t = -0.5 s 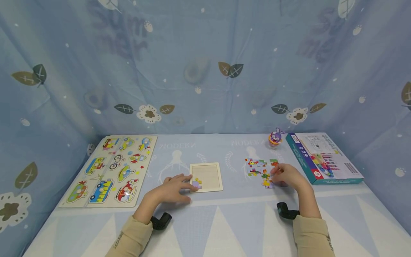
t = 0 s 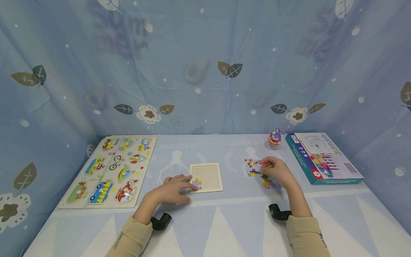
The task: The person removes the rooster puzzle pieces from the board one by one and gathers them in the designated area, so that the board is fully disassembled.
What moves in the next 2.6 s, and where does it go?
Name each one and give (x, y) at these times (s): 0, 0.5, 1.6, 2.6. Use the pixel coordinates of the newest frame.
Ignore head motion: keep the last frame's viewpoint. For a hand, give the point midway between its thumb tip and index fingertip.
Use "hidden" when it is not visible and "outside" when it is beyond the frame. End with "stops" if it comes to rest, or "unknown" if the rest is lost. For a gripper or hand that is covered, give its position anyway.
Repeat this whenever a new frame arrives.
small colorful jigsaw piece: (261, 165) (242, 166) (206, 176) (198, 178)
left hand: (191, 196) (191, 196) (187, 188) (187, 189)
right hand: (259, 167) (238, 168) (204, 180) (195, 183)

